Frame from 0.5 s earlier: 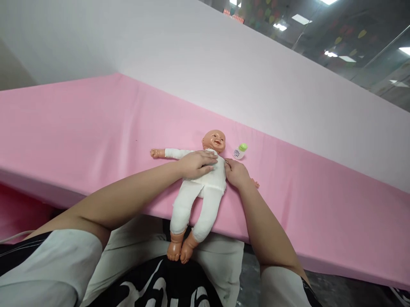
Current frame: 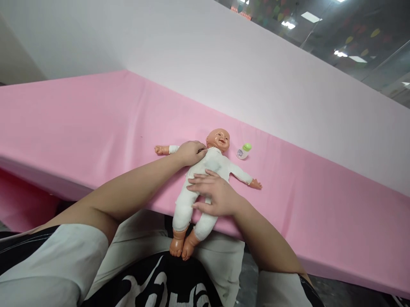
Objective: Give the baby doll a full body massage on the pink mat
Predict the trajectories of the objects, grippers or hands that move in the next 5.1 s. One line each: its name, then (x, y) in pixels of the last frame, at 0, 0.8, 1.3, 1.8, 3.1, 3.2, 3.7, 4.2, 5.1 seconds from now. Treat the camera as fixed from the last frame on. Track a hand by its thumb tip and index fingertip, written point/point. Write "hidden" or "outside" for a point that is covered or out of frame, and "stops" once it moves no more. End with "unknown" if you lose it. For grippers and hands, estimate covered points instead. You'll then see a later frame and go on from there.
left hand: (206, 151)/(206, 153) (217, 176)/(217, 177) (218, 178)/(225, 165) (207, 154)/(205, 157) (179, 148)/(170, 141) (178, 147)/(170, 138) (177, 141)/(174, 131) (175, 139)/(173, 135) (176, 140)/(175, 136)
right hand: (193, 207)/(187, 190) (227, 164)/(223, 157) (231, 164)/(226, 161) (198, 198)/(192, 178) (253, 185)/(254, 177) (252, 184)/(255, 179) (261, 173)/(262, 168) (259, 176)/(260, 172) (257, 175)/(259, 173)

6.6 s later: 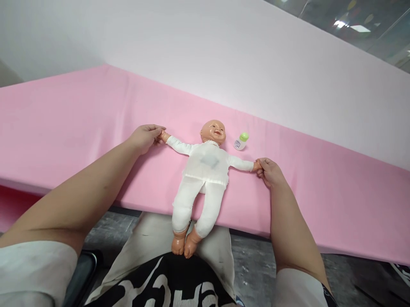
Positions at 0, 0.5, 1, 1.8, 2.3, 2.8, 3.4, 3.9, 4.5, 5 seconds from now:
left hand: (165, 131)/(166, 131) (167, 136)/(165, 130) (165, 132)/(164, 132) (166, 137)/(164, 133) (165, 131)/(163, 133) (166, 137)/(165, 133) (165, 134)/(168, 131) (170, 136)/(167, 132) (170, 134)/(170, 132) (175, 144)/(174, 140)

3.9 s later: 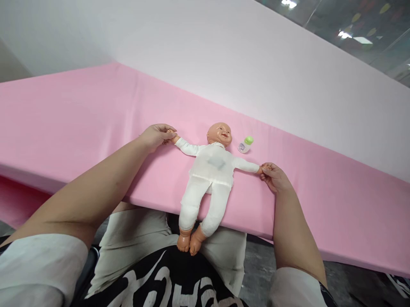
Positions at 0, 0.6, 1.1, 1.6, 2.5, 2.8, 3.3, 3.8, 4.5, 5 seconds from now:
left hand: (178, 136)/(175, 132) (178, 134)/(177, 132) (183, 144)/(181, 140) (200, 150)/(199, 142) (187, 136)/(183, 133) (191, 137)/(188, 134) (204, 164)/(213, 156) (184, 138)/(181, 139) (205, 165)/(212, 159) (186, 138)/(181, 139)
right hand: (261, 168)/(264, 167) (266, 164)/(265, 163) (262, 163)/(261, 159) (254, 161)/(258, 156) (253, 159)/(262, 155) (256, 157)/(268, 150) (230, 174)/(224, 168) (253, 161)/(261, 156) (232, 172)/(225, 165) (253, 160)/(267, 154)

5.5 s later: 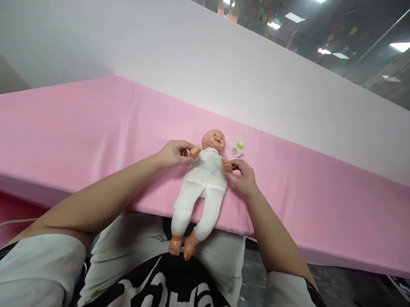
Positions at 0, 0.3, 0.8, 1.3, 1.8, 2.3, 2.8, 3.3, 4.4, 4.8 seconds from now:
baby doll in white outfit: (205, 178) (206, 179) (206, 180) (204, 179) (205, 180) (202, 184) (205, 178) (205, 182) (205, 171) (205, 169)
right hand: (227, 171)/(228, 162) (223, 175)/(220, 166) (246, 163)/(259, 161) (227, 176)/(228, 167) (238, 166)/(247, 155) (245, 163)/(254, 161) (222, 178)/(217, 171) (220, 162)/(222, 153) (226, 167)/(225, 158) (232, 160)/(238, 150)

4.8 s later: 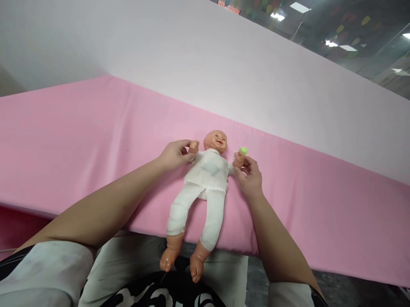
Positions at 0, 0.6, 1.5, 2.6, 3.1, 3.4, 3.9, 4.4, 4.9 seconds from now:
baby doll in white outfit: (205, 179) (205, 180) (214, 185) stops
left hand: (194, 155)/(196, 148) (179, 146)/(174, 135) (202, 212)/(219, 202) (207, 203)/(217, 201) (203, 170)/(206, 172) (205, 177)/(211, 176) (206, 197)/(215, 197) (202, 169)/(204, 169) (205, 202)/(195, 204)
right hand: (235, 169)/(241, 157) (248, 167)/(259, 162) (253, 161)/(263, 160) (251, 166)/(259, 163) (230, 165)/(227, 160) (237, 164)/(240, 156) (252, 162)/(258, 161) (226, 168)/(222, 160) (251, 165)/(258, 162)

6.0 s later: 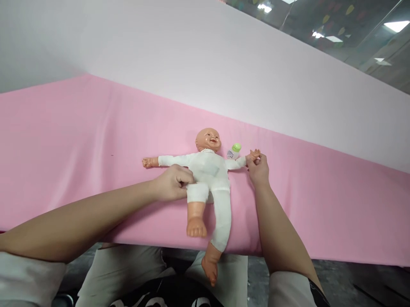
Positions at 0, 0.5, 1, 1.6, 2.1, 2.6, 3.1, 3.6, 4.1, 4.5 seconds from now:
left hand: (195, 191)/(187, 195) (197, 193)/(194, 195) (193, 173)/(193, 173) (198, 204)/(192, 209) (191, 169)/(187, 174) (196, 189)/(195, 193) (195, 191)/(191, 196) (191, 173)/(189, 177) (194, 210)/(186, 211) (185, 215)/(195, 215)
right hand: (246, 158)/(253, 154) (243, 157)/(249, 156) (224, 165)/(229, 157) (244, 164)/(251, 161) (221, 165)/(220, 157) (246, 157)/(255, 150) (245, 158)/(254, 154) (226, 163)/(226, 155) (244, 165)/(250, 159) (227, 180)/(222, 165)

